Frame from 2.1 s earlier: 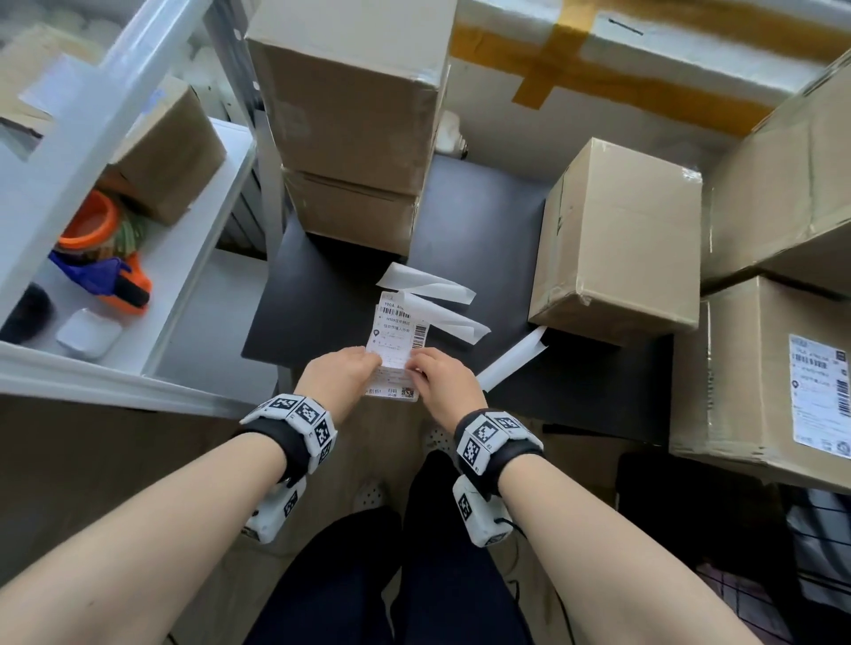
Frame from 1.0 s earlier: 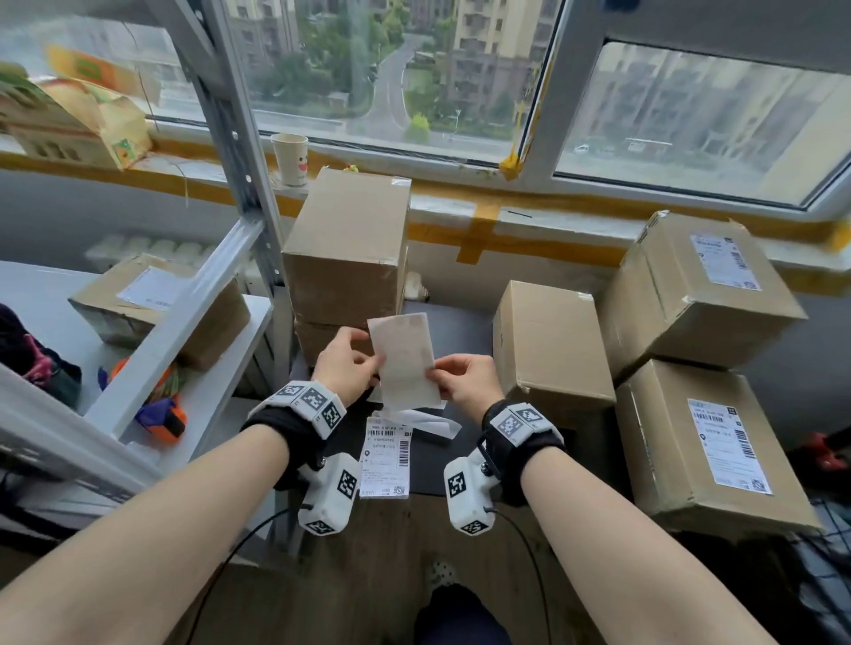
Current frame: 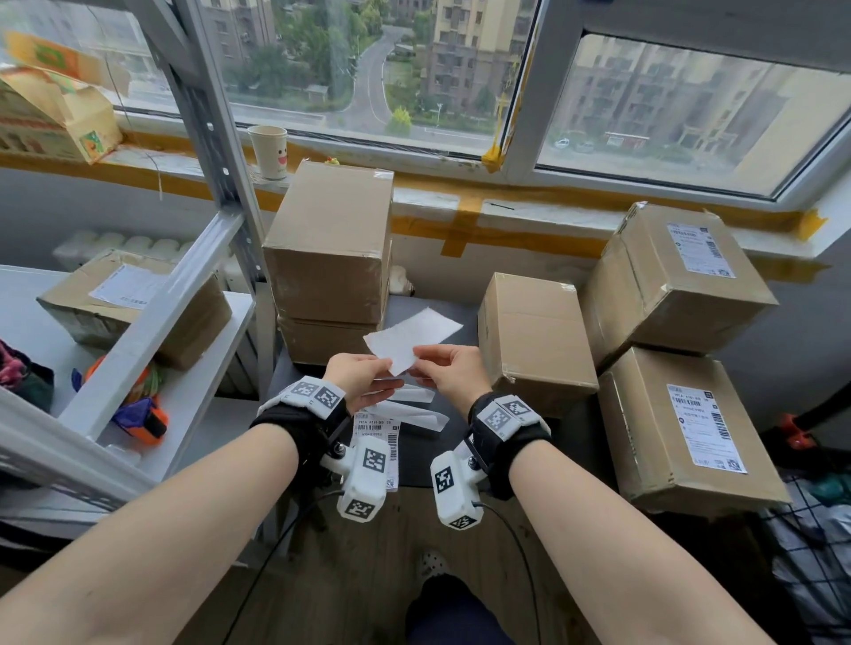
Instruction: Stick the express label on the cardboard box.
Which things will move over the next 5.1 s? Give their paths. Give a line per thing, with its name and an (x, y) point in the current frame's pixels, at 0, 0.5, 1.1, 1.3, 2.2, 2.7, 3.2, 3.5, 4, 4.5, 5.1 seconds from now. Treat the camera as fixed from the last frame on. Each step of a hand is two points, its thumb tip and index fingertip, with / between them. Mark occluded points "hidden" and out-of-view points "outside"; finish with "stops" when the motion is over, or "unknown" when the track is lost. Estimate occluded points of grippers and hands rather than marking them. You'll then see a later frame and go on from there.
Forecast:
white express label: (411, 338) (393, 346) (393, 351) (393, 352) (356, 389) (340, 380) (385, 346) (431, 376) (507, 327) (551, 316) (548, 323)
left hand: (391, 363)/(395, 363) (389, 356)/(393, 361) (391, 357)/(396, 364) (393, 357)/(398, 365) (326, 393)/(329, 391) (321, 383)/(321, 381) (373, 344)/(375, 341) (417, 333)/(416, 334) (485, 325)/(475, 332) (530, 323)/(526, 323) (531, 330)/(521, 320)
right hand: (416, 362)/(414, 350) (385, 373)/(388, 360) (397, 364)/(396, 360) (396, 363)/(395, 363) (446, 366)/(445, 364) (440, 351)/(441, 352) (394, 376)/(404, 364) (445, 354)/(443, 355) (529, 326)/(533, 328) (562, 318)/(571, 317) (558, 325)/(570, 321)

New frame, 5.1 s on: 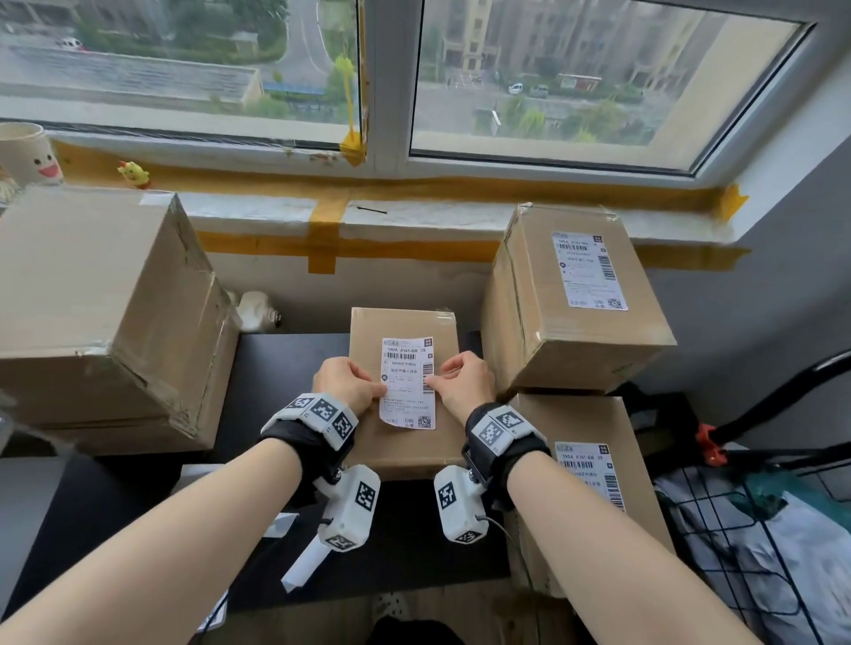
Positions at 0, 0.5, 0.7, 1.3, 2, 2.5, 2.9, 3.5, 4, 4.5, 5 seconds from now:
left hand: (389, 391)/(371, 383) (388, 391)/(375, 389) (384, 400)/(357, 393) (367, 411)/(348, 390) (370, 409)/(352, 387) (366, 409)/(351, 381) (367, 410)/(349, 372) (367, 409)/(349, 374) (369, 411)/(353, 375) (355, 419)/(349, 388) (342, 433)/(344, 391)
right hand: (428, 376)/(443, 369) (429, 376)/(442, 368) (415, 379)/(424, 348) (375, 372)/(383, 340) (380, 455)/(380, 412) (420, 454)/(428, 417) (416, 408)/(425, 377) (371, 395)/(377, 360) (382, 442)/(380, 402) (439, 440)/(470, 396) (469, 465)/(482, 411)

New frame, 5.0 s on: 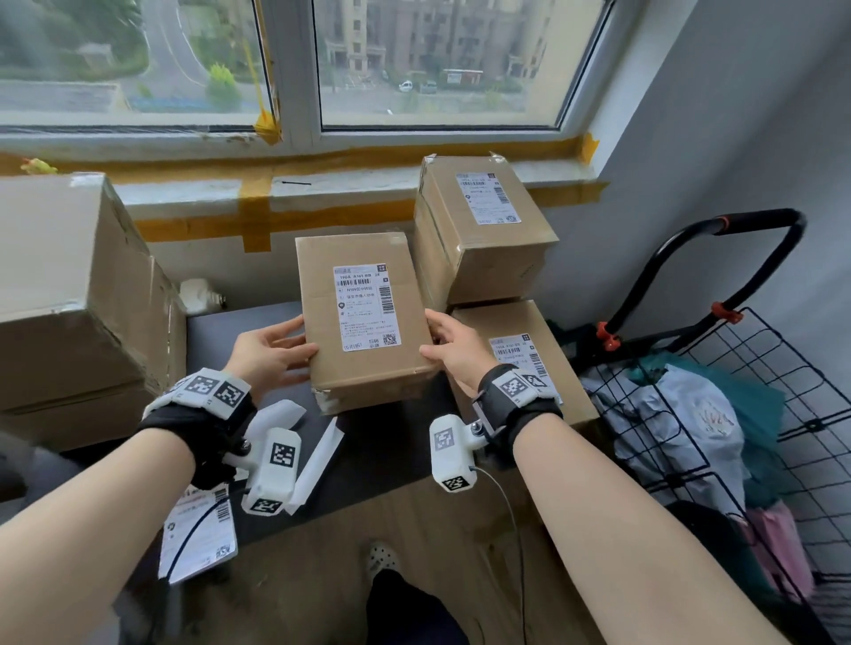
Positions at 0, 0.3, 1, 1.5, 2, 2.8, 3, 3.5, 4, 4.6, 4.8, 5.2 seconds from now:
white express label: (367, 307) (403, 313) (570, 327) (562, 316) (555, 313) stops
small cardboard box: (367, 321) (399, 331) (541, 344) (527, 336) (520, 319) stops
small cardboard box: (66, 282) (66, 282) (66, 282) (66, 282) (66, 282) (66, 282) (51, 284) (63, 288) (143, 228) (318, 303) (321, 311) (326, 305)
left hand: (317, 349)/(310, 321) (338, 355)/(334, 322) (528, 376)/(510, 339) (529, 361)/(506, 331) (491, 323)/(470, 311) (23, 311)/(40, 298) outside outside (9, 257)/(18, 265) (270, 330)/(263, 313) (279, 343)/(270, 325) (284, 340)/(274, 317)
right hand: (425, 356)/(427, 318) (471, 372)/(458, 325) (649, 374)/(625, 331) (637, 357)/(606, 319) (609, 322)/(600, 295) (161, 288)/(157, 257) (74, 301)/(75, 280) (57, 291)/(89, 247) (173, 252)/(179, 213) (358, 317)/(357, 288) (362, 322)/(360, 293) (363, 317)/(368, 289)

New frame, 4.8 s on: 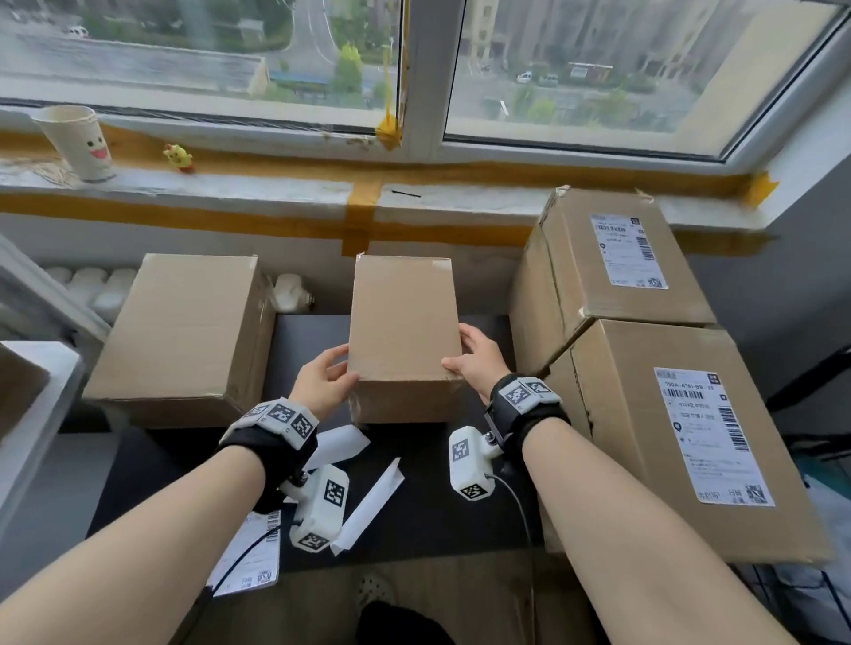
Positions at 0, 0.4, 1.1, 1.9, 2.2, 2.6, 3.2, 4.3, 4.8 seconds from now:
white express label: (250, 548) (250, 548) (250, 548) (250, 548) (243, 531) (246, 523) (248, 476) (269, 423) (266, 434)
left hand: (357, 374)/(352, 349) (362, 371)/(357, 341) (244, 493)/(264, 467) (210, 606)/(231, 568) (229, 595)/(226, 588) (229, 544)/(235, 543) (228, 450)/(244, 447) (226, 396)/(218, 391) (242, 379)/(254, 398)
right hand: (447, 365)/(451, 329) (450, 360)/(460, 326) (328, 478)/(318, 445) (266, 590)/(253, 551) (258, 571)/(258, 557) (269, 536)/(269, 528) (262, 458)/(260, 445) (276, 399)/(269, 403) (266, 399)/(258, 395)

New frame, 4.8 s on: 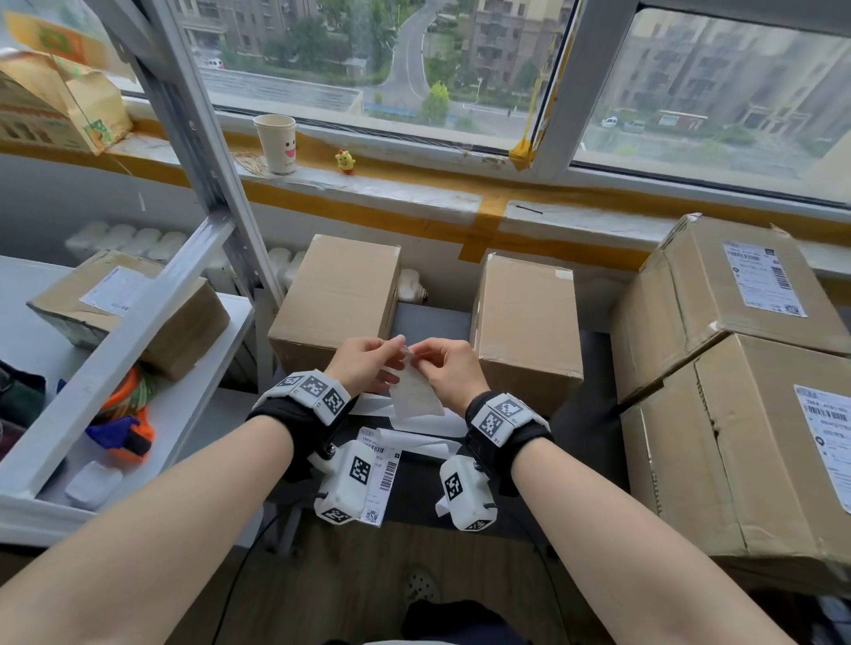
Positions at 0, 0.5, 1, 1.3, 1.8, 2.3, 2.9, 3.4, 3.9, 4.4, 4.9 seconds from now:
white express label: (414, 387) (412, 391) (407, 390) (413, 385) (449, 372) (463, 366) (456, 345) (468, 355) (511, 327) (536, 312) (531, 312)
translucent label backing paper: hidden hidden hidden hidden (407, 400) (418, 415) (458, 408) stops
left hand: (404, 336)/(408, 355) (414, 335)/(413, 348) (415, 343)/(412, 349) (406, 363)/(405, 365) (373, 416)/(380, 422) (376, 408)/(378, 417) (455, 346)/(455, 334) (462, 340)/(462, 338) (497, 316)/(498, 307) (515, 315)/(503, 292) (510, 310)/(501, 292)
right hand: (415, 359)/(407, 355) (413, 358)/(406, 346) (409, 352)/(405, 348) (419, 349)/(420, 355) (467, 341)/(465, 348) (478, 339)/(477, 346) (470, 321)/(461, 342) (495, 340)/(488, 341) (529, 329)/(535, 326) (552, 311)/(559, 312) (546, 310)/(557, 307)

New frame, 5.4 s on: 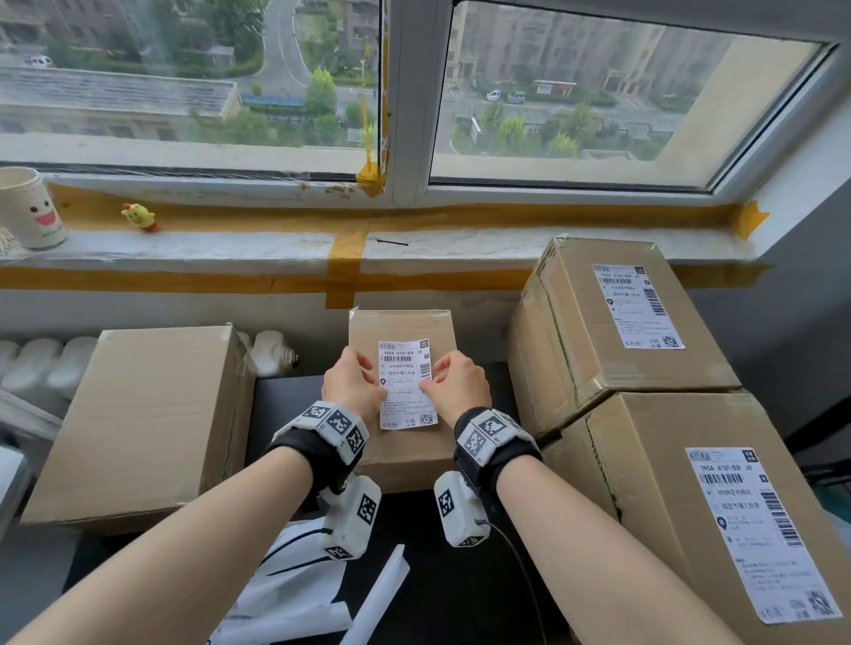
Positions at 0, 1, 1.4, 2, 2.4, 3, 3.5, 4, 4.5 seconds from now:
left hand: (378, 387)/(370, 368) (371, 444)/(363, 410) (367, 446)/(360, 411) (369, 450)/(351, 393) (371, 451)/(349, 388) (371, 450)/(355, 386) (374, 446)/(376, 395) (372, 451)/(346, 373) (372, 449)/(347, 391)
right hand: (423, 379)/(435, 370) (401, 459)/(404, 420) (424, 464)/(434, 426) (401, 462)/(407, 424) (380, 411)/(384, 380) (423, 379)/(425, 346) (381, 446)/(381, 406) (421, 449)/(429, 411) (392, 381)/(393, 349)

